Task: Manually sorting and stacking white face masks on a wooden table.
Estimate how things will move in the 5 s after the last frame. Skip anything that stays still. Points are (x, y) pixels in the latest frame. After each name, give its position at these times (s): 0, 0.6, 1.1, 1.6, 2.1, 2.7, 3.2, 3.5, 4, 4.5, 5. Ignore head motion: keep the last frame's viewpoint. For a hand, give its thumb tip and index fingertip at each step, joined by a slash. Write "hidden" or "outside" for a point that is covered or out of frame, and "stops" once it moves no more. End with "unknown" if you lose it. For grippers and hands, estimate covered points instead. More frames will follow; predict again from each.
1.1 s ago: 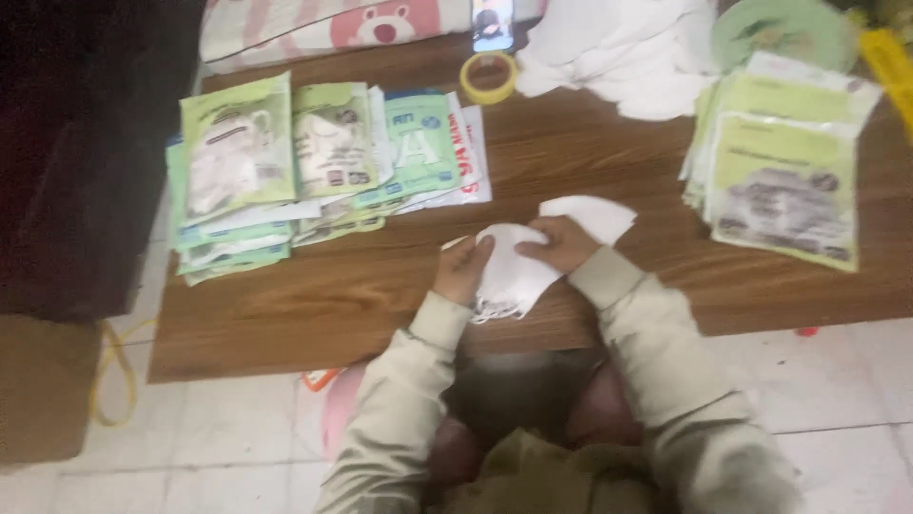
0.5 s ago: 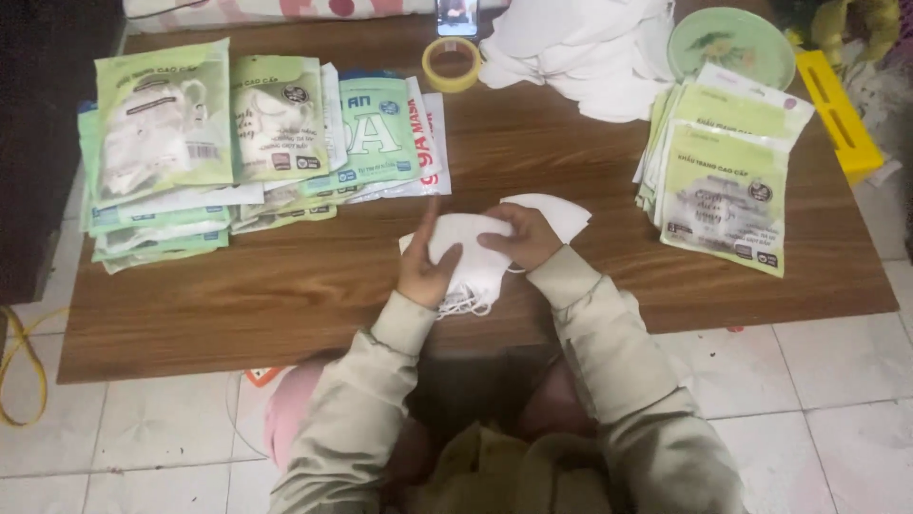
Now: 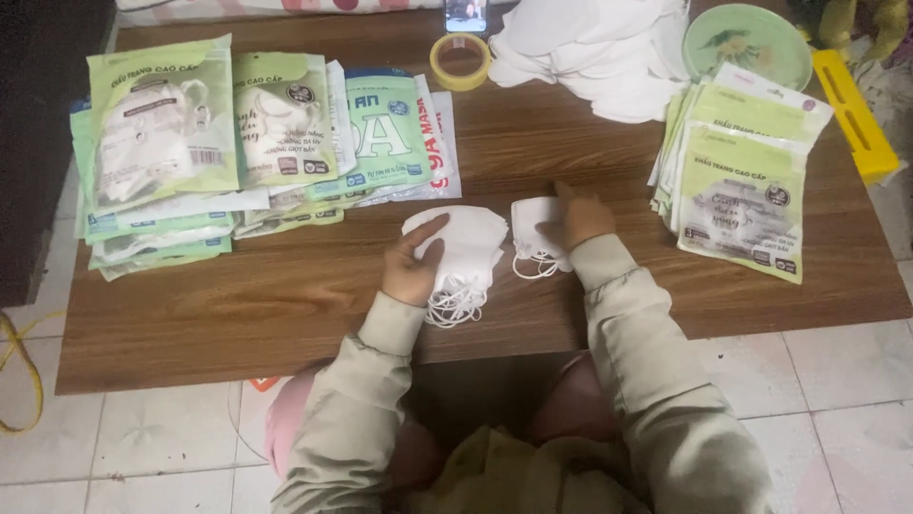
stack of white face masks: (459, 246) (449, 236) (474, 259) (465, 249) (471, 253) (465, 250) (481, 264) (465, 241) (469, 250) (481, 256) (359, 207)
white face mask: (541, 228) (530, 230) (500, 261) hidden hidden hidden hidden hidden hidden hidden hidden
white face mask: hidden hidden hidden (538, 230) (539, 232) (539, 237) (495, 266) hidden hidden hidden hidden
white face mask: hidden hidden hidden hidden hidden hidden (553, 217) (543, 224) (543, 207) (491, 258) hidden
left hand: (442, 244)/(447, 221) (434, 234)/(433, 200) (470, 232)/(469, 230) (449, 224)/(450, 223) (449, 224)/(451, 224) (446, 223)/(454, 227) (474, 235)/(479, 238) (435, 221)/(442, 219) (445, 223)/(449, 226) (478, 227)/(475, 229) (307, 191)/(319, 186)
right hand: (540, 227)/(556, 185) (539, 214)/(538, 201) (502, 246)/(502, 233) (538, 222)/(542, 200) (540, 231)/(554, 202) (540, 219)/(548, 201) (491, 250)/(496, 237) (551, 222)/(558, 201) (552, 206)/(562, 196) (488, 251)/(492, 234) (437, 269)/(438, 253)

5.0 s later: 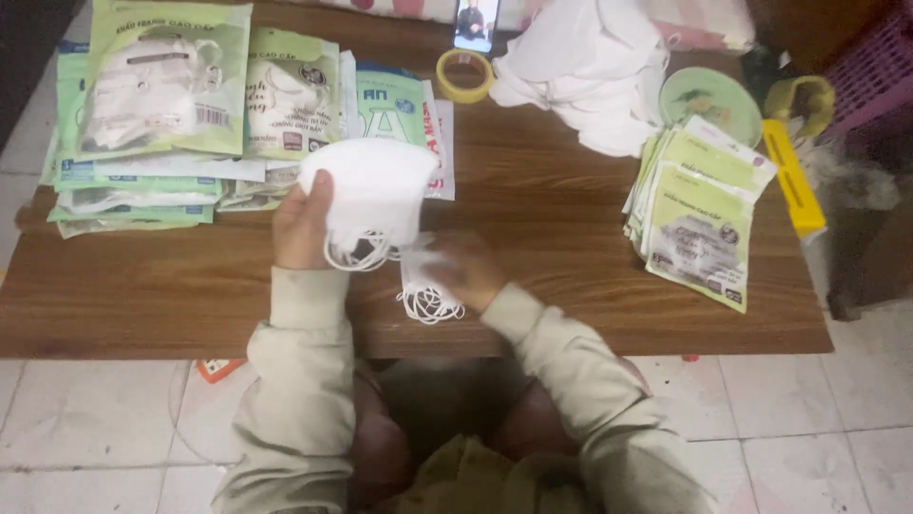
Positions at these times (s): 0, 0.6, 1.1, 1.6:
stack of white face masks: (371, 188) (415, 227) (454, 243) (463, 248)
stack of white face masks: (429, 280) (538, 244) stops
left hand: (327, 163)/(333, 163) (400, 211)/(390, 194) (432, 235)/(446, 221) (451, 240)/(453, 229)
right hand: (421, 265)/(424, 250) (507, 245)/(515, 237) (543, 242)/(558, 216) (559, 232)/(560, 215)

